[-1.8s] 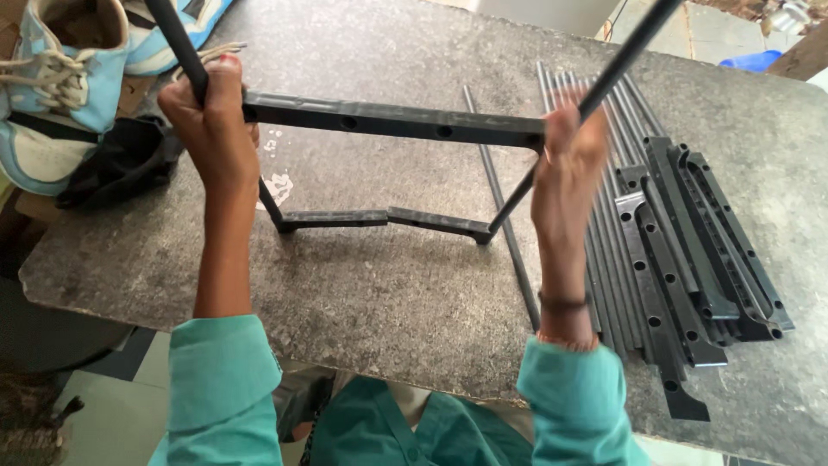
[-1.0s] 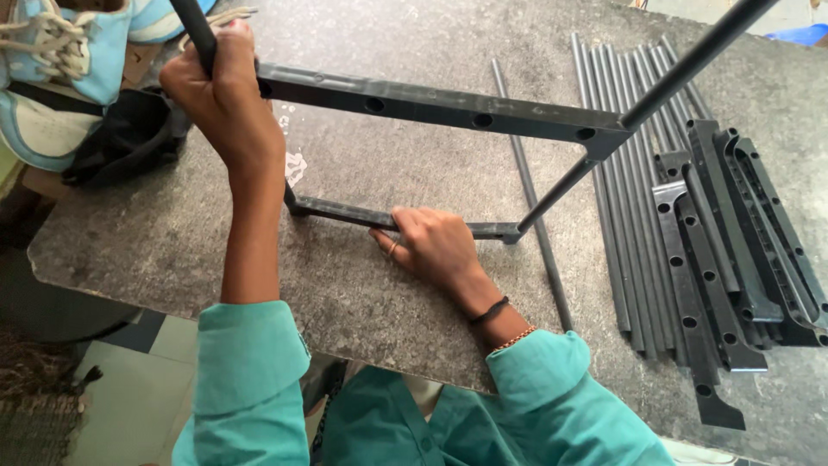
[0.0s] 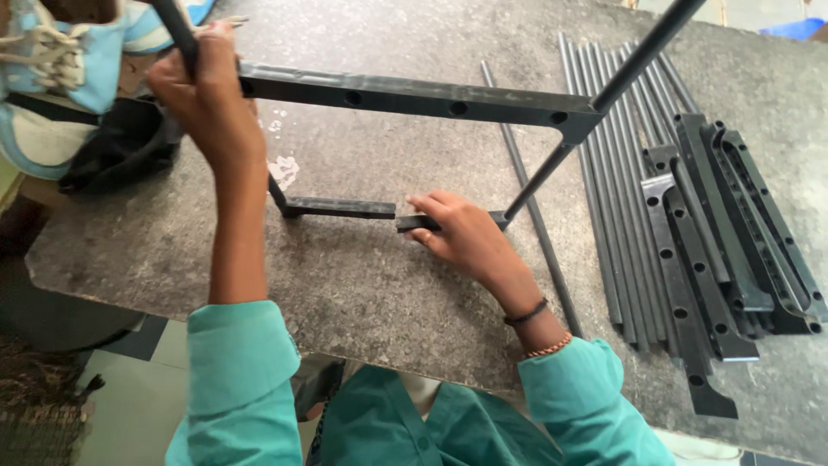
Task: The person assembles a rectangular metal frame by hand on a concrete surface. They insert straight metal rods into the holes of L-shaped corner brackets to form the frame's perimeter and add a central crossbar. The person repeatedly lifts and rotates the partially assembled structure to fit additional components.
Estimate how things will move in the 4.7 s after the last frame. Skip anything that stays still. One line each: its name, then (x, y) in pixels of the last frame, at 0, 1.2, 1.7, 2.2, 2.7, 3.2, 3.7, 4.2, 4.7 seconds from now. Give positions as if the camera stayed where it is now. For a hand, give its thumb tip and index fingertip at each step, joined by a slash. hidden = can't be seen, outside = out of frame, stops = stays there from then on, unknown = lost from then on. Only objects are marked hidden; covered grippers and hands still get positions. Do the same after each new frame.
black ladder-like rack frame: (406, 101) (414, 94) (409, 92) (415, 91) (429, 85) (425, 81) (457, 81) (435, 108) (309, 117)
left hand: (213, 32)/(227, 91) (212, 33)/(227, 92) (291, 147)/(297, 180) (283, 145)/(319, 188) (293, 142)/(326, 194) (299, 147)/(323, 180) outside/(244, 62) (259, 41)/(264, 105) (189, 128)/(217, 160)
right hand: (407, 238)/(408, 199) (398, 212)/(392, 195) (512, 187)/(545, 165) (514, 147)/(492, 190) (524, 151)/(502, 199) (521, 153)/(513, 172) (743, 35)/(660, 118) (631, 82)/(597, 146) (481, 206)/(507, 179)

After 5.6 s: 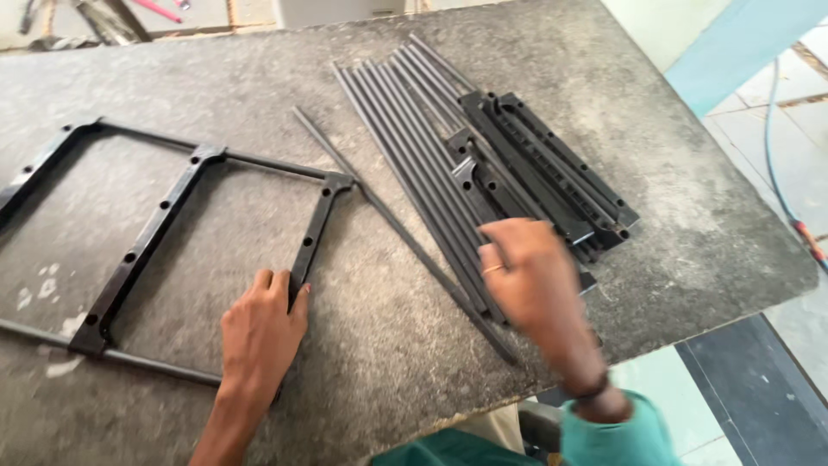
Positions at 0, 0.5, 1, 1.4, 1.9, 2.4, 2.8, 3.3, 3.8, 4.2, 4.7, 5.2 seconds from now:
black ladder-like rack frame: (147, 233) (156, 236) (169, 234) (169, 234) (161, 205) (153, 196) (152, 192) (174, 185) (181, 211) (182, 216) (180, 222) (161, 257)
short dark metal rod: (505, 182) (505, 182) (504, 179) (461, 250) (399, 350) (389, 328) (402, 326) (410, 333) (380, 352) (380, 352) (380, 352) hidden
short dark metal rod: hidden hidden hidden hidden hidden hidden hidden hidden hidden (535, 213) (537, 239) (548, 241)
left hand: (305, 292)/(284, 289) (322, 232)/(292, 256) (299, 208)/(290, 226) (296, 215)/(290, 226) (310, 297)/(284, 299) (303, 275)/(283, 288) (296, 267)/(282, 282) (310, 272)/(295, 291) (314, 287)/(284, 305) (295, 276)/(279, 291) (311, 293)/(286, 300) (275, 356)/(238, 368)
right hand: (485, 255)/(484, 233) (490, 168)/(486, 154) (476, 159)/(480, 144) (497, 215)/(484, 197) (373, 350)/(374, 331) (352, 329)/(346, 300) (349, 332)/(349, 305) (330, 324)/(342, 349) (492, 214)/(499, 204) (524, 226)/(531, 214) (524, 237)/(541, 231) (537, 225)/(554, 227)

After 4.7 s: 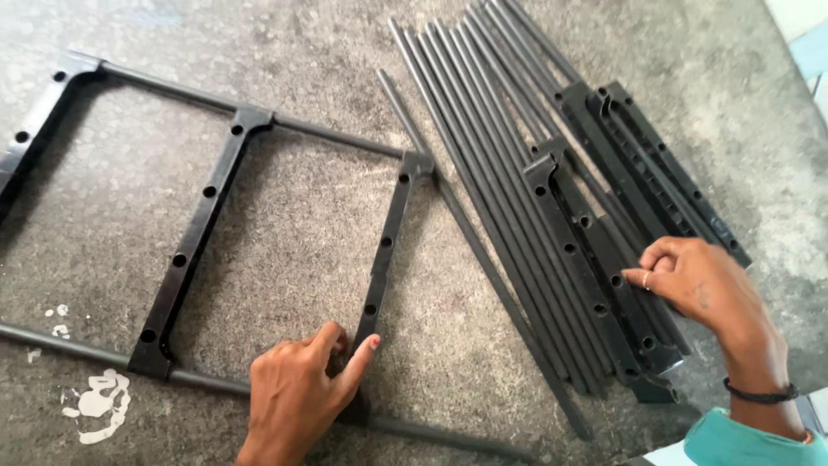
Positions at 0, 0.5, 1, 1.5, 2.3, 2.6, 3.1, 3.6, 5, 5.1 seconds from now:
black ladder-like rack frame: (197, 227) (174, 268) (164, 280) (164, 284) (159, 306) (154, 313) (147, 319) (143, 328) (296, 187) (293, 182)
short dark metal rod: (647, 285) (666, 294) (526, 348) (489, 324) (513, 333) (515, 336) (517, 351) (517, 351) (507, 427) (507, 427)
left hand: (370, 346)/(338, 351) (325, 419)/(279, 424) (419, 270)/(422, 231) (419, 272)/(414, 253) (437, 300)/(426, 278) (438, 303)/(432, 282) (430, 310)/(440, 295) (423, 326)/(411, 270) (288, 405)/(228, 346) (293, 403)/(230, 345)
right hand: (630, 280)/(652, 273) (656, 273)/(675, 275) (499, 341)/(497, 299) (459, 310)/(468, 287) (478, 326)/(482, 291) (480, 331)/(483, 294) (478, 316)/(465, 330) (495, 354)/(493, 312) (438, 362)/(455, 291) (435, 360)/(453, 290)

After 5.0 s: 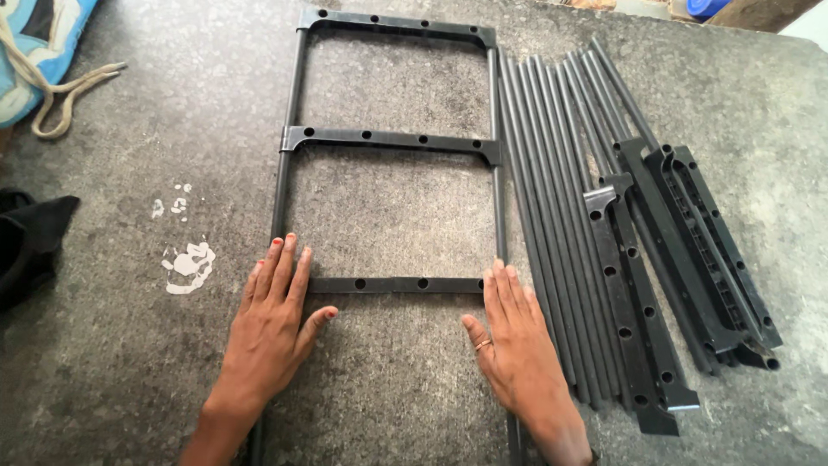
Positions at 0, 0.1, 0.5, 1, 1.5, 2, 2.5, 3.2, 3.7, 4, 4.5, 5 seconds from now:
black ladder-like rack frame: (395, 140) (393, 136) (393, 134) (394, 136) (396, 135) (385, 108) (391, 87) (374, 88) (353, 78) (241, 114) (251, 121) (246, 114)
black plastic crossbar with holes: (640, 282) (640, 282) (640, 282) (640, 282) (640, 282) (640, 282) (640, 282) (650, 288) (577, 288) (552, 281) (498, 221) (498, 225)
long dark metal rod: hidden hidden hidden hidden hidden hidden hidden hidden hidden (540, 214) (501, 203) (490, 221)
left hand: (335, 308)/(304, 246) (339, 309)/(306, 246) (355, 303)/(343, 258) (374, 291)/(389, 268) (396, 290)/(389, 268) (396, 260)/(386, 237) (432, 227)/(418, 209) (293, 147)/(262, 137) (257, 110)/(248, 128) (140, 165)/(147, 183) (151, 183)/(143, 187) (137, 174)/(139, 184)
right hand: (463, 317)/(493, 266) (461, 317)/(492, 266) (459, 313)/(489, 265) (459, 317)/(489, 270) (469, 330)/(487, 278) (655, 406)/(641, 384) (641, 350)/(664, 326) (639, 322)/(652, 303) (528, 316)/(597, 283) (496, 289)/(559, 242) (447, 224)/(501, 192) (441, 242)/(498, 192)

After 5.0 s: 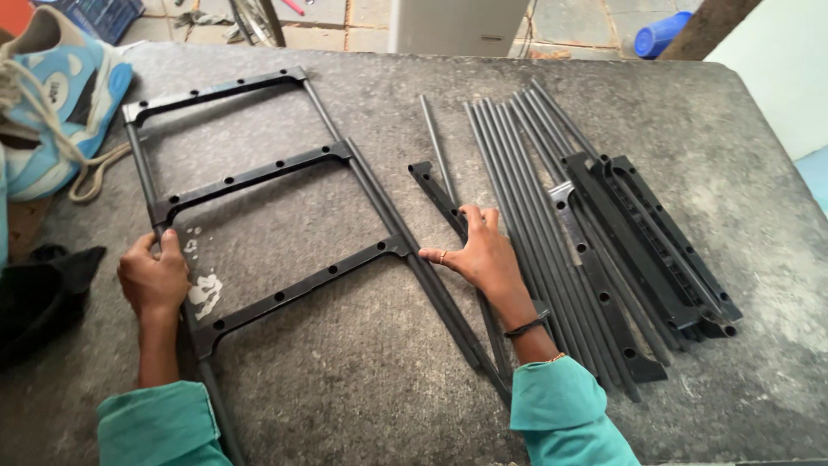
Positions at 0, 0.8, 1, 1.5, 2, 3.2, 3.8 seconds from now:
black ladder-like rack frame: (254, 175) (245, 193) (249, 193) (226, 191) (194, 167) (65, 245) (73, 230)
short dark metal rod: (444, 312) (444, 312) (444, 312) (444, 312) (444, 312) (444, 312) (338, 146)
black plastic crossbar with holes: (471, 238) (494, 232) (509, 231) (542, 231) (540, 231) (469, 289) (436, 238)
long dark metal rod: (461, 233) (500, 229) (514, 222) hidden hidden (515, 224) (515, 224)
left hand: (168, 232)/(169, 241) (150, 248)/(160, 253) (155, 250)/(165, 254) (149, 261)/(160, 275) (107, 283)/(132, 274) (257, 271)/(270, 296) (371, 145)/(364, 151)
right hand: (422, 256)/(466, 210) (470, 225)/(495, 213) (492, 227)/(514, 214) (517, 220)/(541, 214) (514, 224)/(539, 212) (469, 278)/(466, 301) (431, 217)/(425, 226)

